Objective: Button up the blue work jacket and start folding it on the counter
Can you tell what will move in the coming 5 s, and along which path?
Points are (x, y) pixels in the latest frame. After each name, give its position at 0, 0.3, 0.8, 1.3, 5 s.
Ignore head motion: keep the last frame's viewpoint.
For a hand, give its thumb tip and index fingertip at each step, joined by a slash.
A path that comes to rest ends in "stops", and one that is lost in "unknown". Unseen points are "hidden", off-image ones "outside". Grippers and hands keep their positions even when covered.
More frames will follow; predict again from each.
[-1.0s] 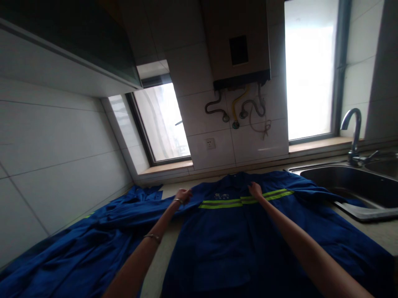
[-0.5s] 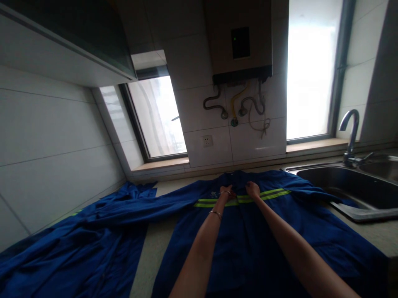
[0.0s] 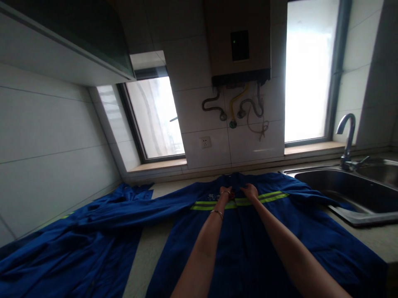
right hand: (242, 188)/(246, 185) (245, 187)/(246, 183) (241, 188)/(240, 184) (228, 203)/(228, 195) (247, 188)/(243, 189)

